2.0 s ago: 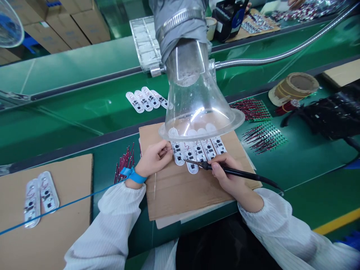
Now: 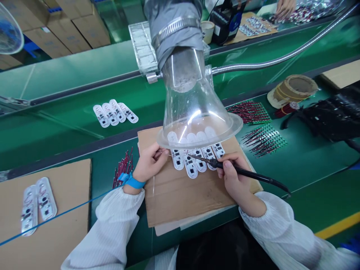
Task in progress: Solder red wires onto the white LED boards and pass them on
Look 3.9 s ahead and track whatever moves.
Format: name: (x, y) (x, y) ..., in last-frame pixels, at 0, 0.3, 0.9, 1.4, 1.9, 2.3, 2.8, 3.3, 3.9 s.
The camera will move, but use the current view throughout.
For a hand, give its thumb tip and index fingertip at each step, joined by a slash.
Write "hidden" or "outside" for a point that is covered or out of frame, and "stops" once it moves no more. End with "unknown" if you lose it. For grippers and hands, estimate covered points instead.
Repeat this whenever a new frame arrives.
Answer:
left hand: (167, 151)/(162, 157) (165, 150)/(163, 151) (167, 149)/(166, 148) (168, 148)/(169, 145) (171, 148)/(173, 140) (170, 150)/(172, 147) (170, 151)/(173, 143) (169, 151)/(173, 141) (163, 147)/(162, 151)
right hand: (223, 159)/(219, 162) (227, 159)/(221, 161) (227, 158)/(222, 160) (227, 157)/(221, 159) (221, 159)/(218, 159) (220, 158)/(215, 160) (214, 159)/(209, 163) (217, 158)/(212, 162) (218, 161)/(221, 153)

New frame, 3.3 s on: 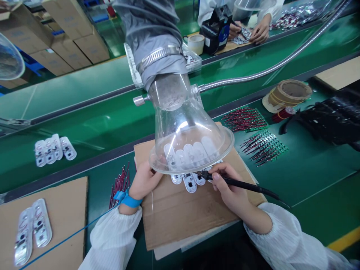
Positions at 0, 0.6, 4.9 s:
left hand: (165, 164)/(169, 154) (159, 161)/(159, 165) unknown
right hand: (214, 172)/(210, 175) (214, 174)/(218, 165) unknown

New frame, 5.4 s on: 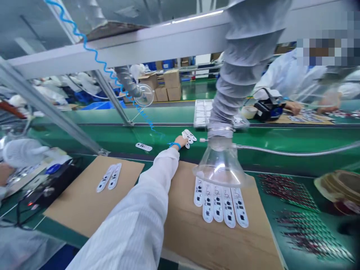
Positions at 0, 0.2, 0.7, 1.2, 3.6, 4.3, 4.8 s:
white oval LED board: (185, 141) (164, 146) (123, 171) (120, 173) stops
white oval LED board: (143, 147) (143, 147) (143, 147) (139, 147) (155, 144) (101, 198) (101, 198)
white oval LED board: hidden (184, 137) (184, 137) (178, 134) (184, 190) (185, 198) (187, 198)
white oval LED board: hidden (188, 134) (188, 134) (181, 132) (195, 193) (198, 197) (198, 197)
left hand: (191, 138)/(188, 137) (167, 145)/(164, 146) (123, 162)/(123, 162) (133, 147)/(134, 144) (164, 147)/(158, 147) (183, 200)/(181, 195) (192, 218)/(191, 206)

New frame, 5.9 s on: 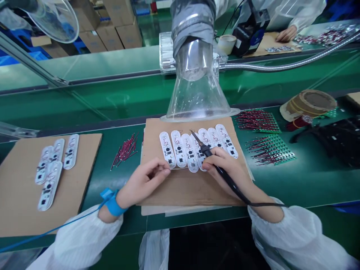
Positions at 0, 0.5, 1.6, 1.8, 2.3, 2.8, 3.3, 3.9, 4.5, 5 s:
black soldering iron: (219, 168) (223, 150) (215, 153) (212, 153) (216, 150) (202, 152) (205, 152) (199, 154) (249, 185) (245, 190)
thin solder wire: (173, 169) (156, 146) (158, 146) (160, 146) (153, 144) (154, 146) (153, 147) (154, 146) (163, 157) (180, 163)
left hand: (168, 165)/(168, 168) (152, 145)/(149, 149) (152, 147)/(149, 151) (154, 147)/(151, 152) (148, 144)/(145, 149) (148, 146)/(145, 149) (147, 146)/(145, 150) (147, 146)/(147, 151) (160, 156)/(160, 158) (175, 160)/(175, 164)
right hand: (202, 159)/(203, 169) (206, 149)/(207, 146) (199, 150)/(200, 149) (198, 150)/(198, 149) (199, 147)/(201, 147) (188, 148)/(188, 148) (189, 147)/(189, 147) (184, 151)/(183, 150) (237, 175)/(235, 172) (231, 181)/(229, 179)

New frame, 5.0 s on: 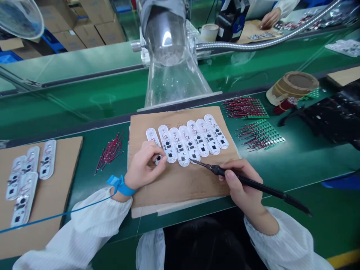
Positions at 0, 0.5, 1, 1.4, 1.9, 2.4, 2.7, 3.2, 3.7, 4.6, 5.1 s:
black soldering iron: (236, 177) (232, 179) (230, 179) (229, 180) (228, 179) (227, 180) (226, 180) (219, 171) (218, 171) (212, 172) (211, 173)
thin solder wire: (168, 158) (170, 159) (170, 160) (170, 160) (170, 161) (170, 160) (168, 160) (158, 155) (160, 156) stops
left hand: (164, 156)/(163, 159) (166, 157)/(166, 161) (166, 158)/(166, 162) (166, 159)/(166, 162) (166, 158)/(166, 163) (166, 158)/(166, 163) (162, 156)/(164, 160) (154, 156)/(151, 157) (156, 157)/(154, 158) (156, 158)/(154, 160) (155, 159)/(154, 161)
right hand: (222, 170)/(220, 168) (218, 172)/(217, 171) (216, 172)/(215, 171) (214, 174)/(214, 172) (214, 173)/(213, 171) (213, 173)/(212, 171) (212, 176)/(211, 173) (204, 164)/(203, 164) (204, 165)/(203, 164) (199, 168)/(199, 166) (197, 171)/(197, 167)

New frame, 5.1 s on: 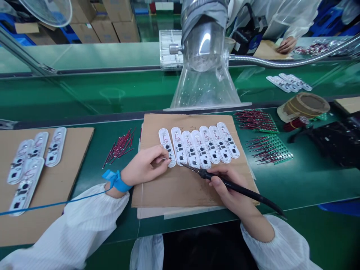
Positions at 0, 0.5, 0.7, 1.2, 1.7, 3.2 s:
black soldering iron: (224, 181) (220, 180) (218, 181) (219, 180) (218, 180) (253, 183)
thin solder wire: (171, 160) (163, 157) (163, 157) (164, 158) (164, 157) (146, 146)
left hand: (167, 160)/(166, 162) (158, 156)/(155, 157) (159, 157)/(157, 158) (160, 157)/(158, 159) (159, 158)/(158, 161) (140, 149)/(140, 148)
right hand: (209, 177)/(208, 173) (207, 173)/(205, 170) (205, 175)/(203, 172) (205, 174)/(204, 172) (203, 174)/(201, 171) (237, 177)/(229, 172)

